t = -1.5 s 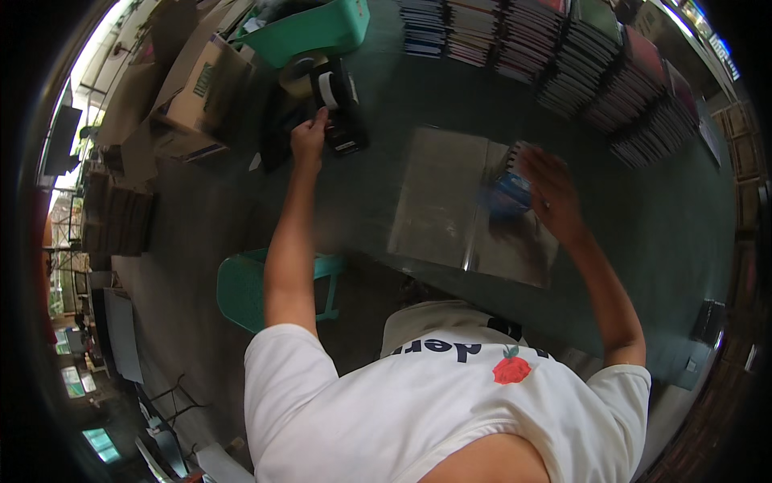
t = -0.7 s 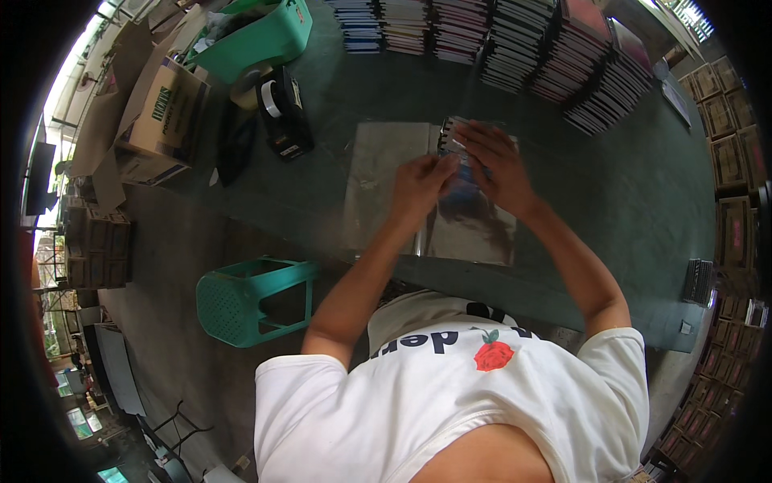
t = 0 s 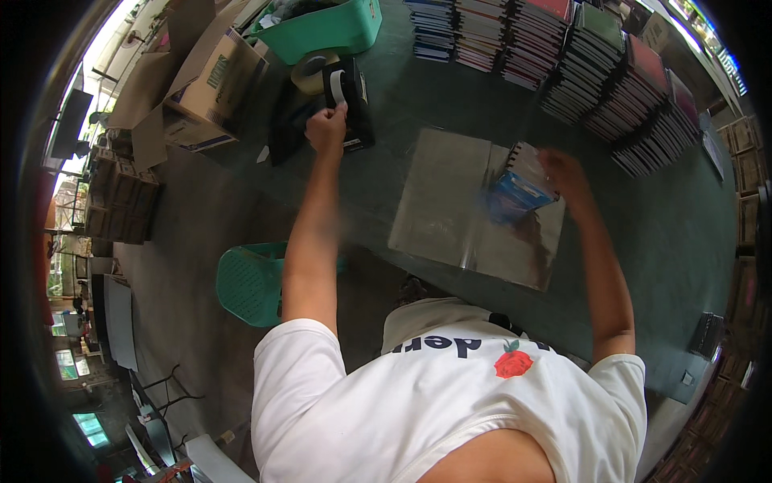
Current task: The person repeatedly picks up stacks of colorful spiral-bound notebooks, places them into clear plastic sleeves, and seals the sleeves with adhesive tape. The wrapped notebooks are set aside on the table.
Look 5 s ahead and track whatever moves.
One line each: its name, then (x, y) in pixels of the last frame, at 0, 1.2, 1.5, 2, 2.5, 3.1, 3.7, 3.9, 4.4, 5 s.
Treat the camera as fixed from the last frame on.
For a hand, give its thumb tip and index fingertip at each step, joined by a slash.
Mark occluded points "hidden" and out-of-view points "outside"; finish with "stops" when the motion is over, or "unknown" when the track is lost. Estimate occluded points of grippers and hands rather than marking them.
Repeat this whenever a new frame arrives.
plastic-wrapped bundle of spiral notebooks: (521, 187) (581, 215) (641, 308) (737, 342) (721, 336) stops
stack of assorted colorful spiral notebooks: hidden hidden hidden hidden hidden hidden outside outside (518, 73) (546, 106)
left hand: (339, 104)/(336, 116) (536, 219)/(572, 184) (577, 355)/(604, 354) (574, 340)/(586, 332) (575, 344)/(586, 337) (555, 187)/(561, 178) outside outside outside outside
right hand: (537, 154)/(535, 155) (601, 183)/(569, 198) (615, 302)/(644, 291) unknown

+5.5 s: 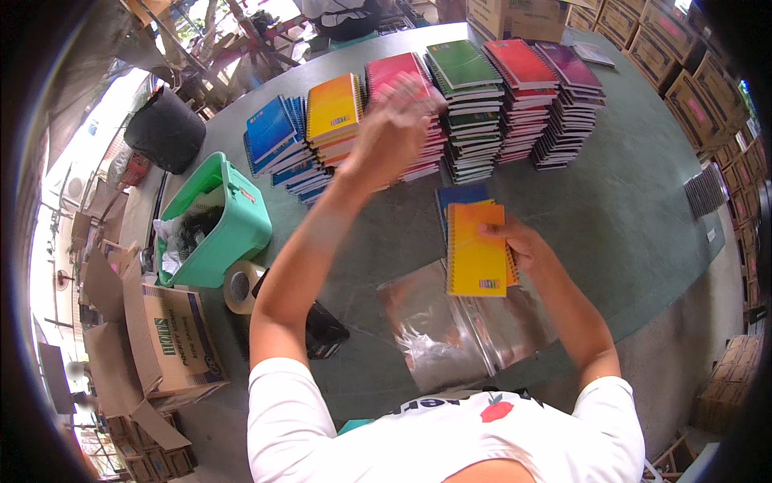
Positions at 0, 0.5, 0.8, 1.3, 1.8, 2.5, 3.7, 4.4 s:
stack of assorted colorful spiral notebooks: (478, 244) (518, 253) (535, 243) (552, 238) (590, 237) (594, 218) (598, 250) (598, 264)
left hand: (426, 122)/(436, 103) (486, 210)/(513, 216) (474, 75)/(472, 63) (463, 89)/(464, 71) (556, 132)/(572, 123) (531, 82)/(531, 62) (569, 211)/(593, 218) (585, 308)/(608, 292)
right hand: (480, 230)/(469, 215) (536, 206)/(498, 209) (550, 227)/(530, 218) (562, 227)/(541, 222) (593, 217)/(570, 216) (604, 209)/(582, 206) (606, 219)/(581, 214) (604, 244)/(577, 242)

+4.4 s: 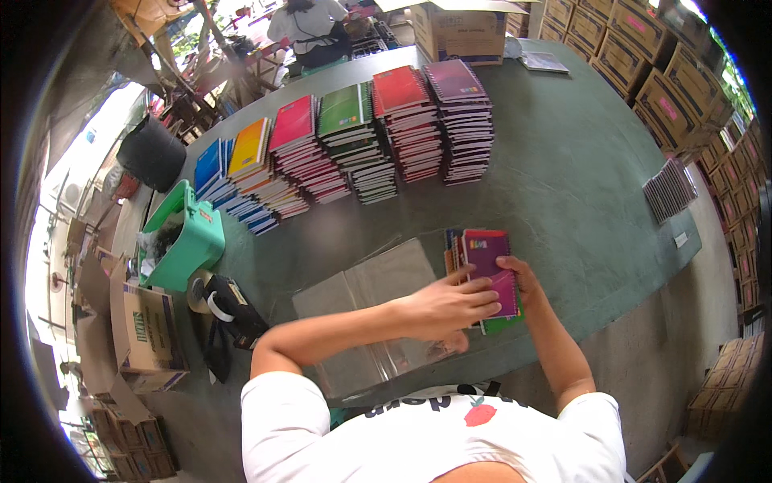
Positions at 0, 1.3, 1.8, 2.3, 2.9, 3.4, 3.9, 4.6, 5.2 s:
stack of assorted colorful spiral notebooks: (485, 277) (391, 344) (367, 314) stops
clear plastic wrapping sheet: (376, 316) (376, 316) (376, 316) (376, 316) (376, 316) (380, 323) (379, 323) (372, 323) (365, 338)
left hand: (467, 321)/(494, 306) (387, 348)/(366, 320) (378, 346)/(376, 325) (368, 335)/(364, 330) (443, 340)/(440, 338) (431, 350)/(431, 343) (438, 353)/(434, 348) (411, 368)/(411, 364) (337, 251)/(338, 234)
right hand: (501, 256)/(475, 256) (391, 351)/(392, 311) (367, 326)/(405, 326) (367, 326)/(401, 327) (441, 257)/(452, 278) (428, 314)/(435, 320) (443, 338)/(447, 337) (402, 325)/(404, 311) (375, 349)/(371, 334)

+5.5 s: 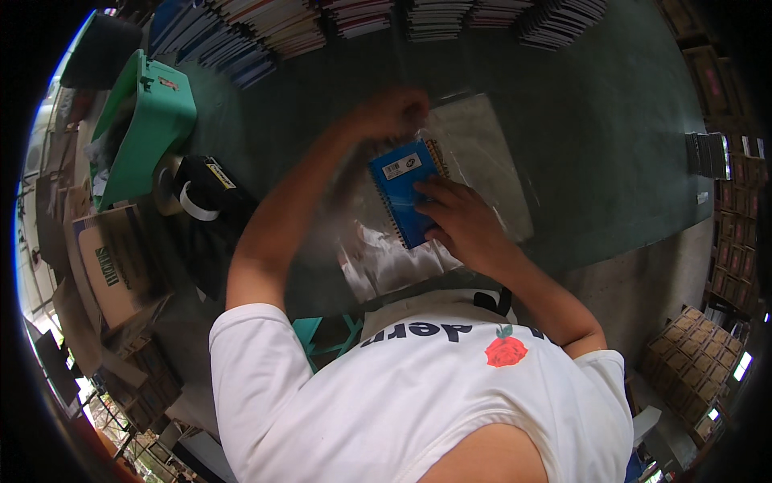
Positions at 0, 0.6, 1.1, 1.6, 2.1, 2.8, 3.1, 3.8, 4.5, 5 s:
stack of assorted colorful spiral notebooks: (411, 191) (411, 193) (412, 189) (415, 188) (410, 184) (420, 183) (428, 181) (426, 182) (442, 170) (442, 191)
clear plastic wrapping sheet: (393, 211) (393, 212) (392, 202) (399, 204) (415, 200) (423, 193) (430, 188) (429, 187) (439, 163) (440, 189)
left hand: (414, 128)/(423, 117) (393, 148)/(401, 135) (356, 160)/(361, 153) (349, 155)/(350, 148) (421, 219)/(405, 215) (434, 206)/(422, 209) (360, 201)/(353, 203) (288, 229)/(284, 226) (431, 212)/(380, 156) (458, 230)/(422, 161)
right hand: (434, 237)/(421, 209) (436, 237)/(420, 203) (435, 231)/(419, 198) (433, 227)/(418, 187) (427, 227)/(411, 157) (442, 167)/(402, 145) (459, 199)/(443, 184) (443, 202)/(423, 132) (459, 193)/(468, 131) (446, 199)/(449, 155)

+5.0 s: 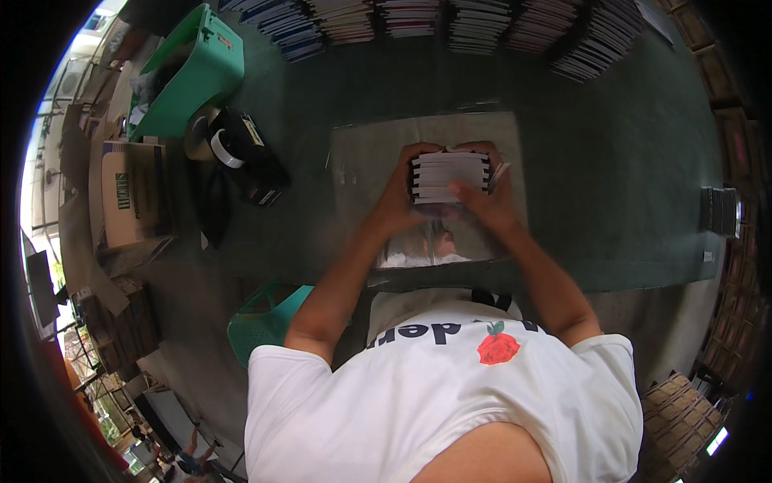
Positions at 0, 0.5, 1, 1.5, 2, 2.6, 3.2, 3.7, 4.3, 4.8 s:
stack of assorted colorful spiral notebooks: (450, 179) (449, 177) (449, 176) (451, 168) (452, 176) (446, 175) (448, 169) (447, 165) (424, 158) (460, 149)
clear plastic wrapping sheet: (450, 181) (449, 182) (449, 179) (451, 168) (452, 179) (446, 175) (448, 169) (447, 165) (424, 158) (460, 149)
left hand: (458, 218)/(437, 148) (425, 211)/(426, 183) (434, 195)/(446, 184) (429, 161)/(432, 129) (428, 194)/(433, 181) (238, 162)/(244, 173) (462, 155)/(446, 158) (439, 168)/(413, 155) (471, 284)/(479, 260) (456, 154)/(438, 114)
right hand: (451, 184)/(462, 147) (458, 212)/(468, 182) (472, 207)/(461, 192) (470, 170)/(479, 138) (480, 198)/(463, 178) (480, 187)/(471, 177) (479, 196)/(467, 180) (472, 193)/(472, 178) (432, 173)/(419, 102) (461, 165)/(475, 120)

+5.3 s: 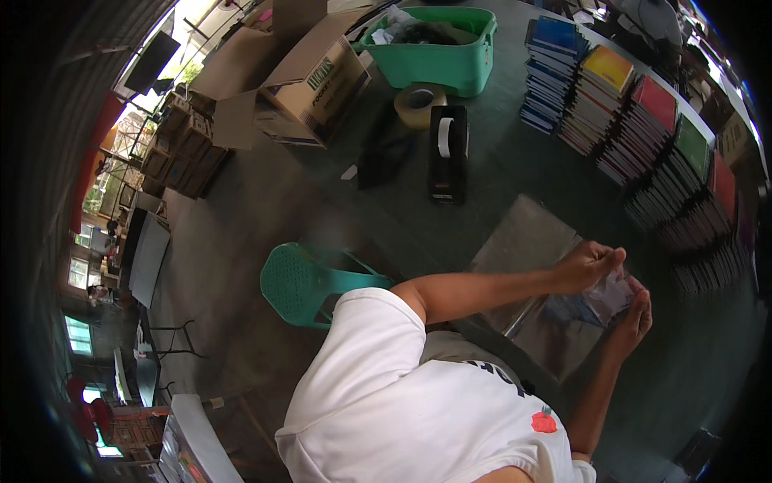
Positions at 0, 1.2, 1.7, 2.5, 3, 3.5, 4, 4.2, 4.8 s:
left hand: (621, 254)/(612, 280) (574, 344)/(599, 336) (528, 332)/(545, 331) (610, 266)/(622, 270) (567, 290)/(589, 292) (584, 307)/(615, 260) (597, 287)/(611, 282) (586, 298)/(595, 294) (564, 308)/(574, 308)
right hand: (646, 294)/(627, 283) (590, 326)/(599, 307) (585, 323)/(593, 300) (585, 320)/(593, 306) (586, 325)/(594, 304) (588, 313)/(597, 302) (605, 307)/(614, 292) (602, 307)/(608, 299) (588, 311)/(593, 284)

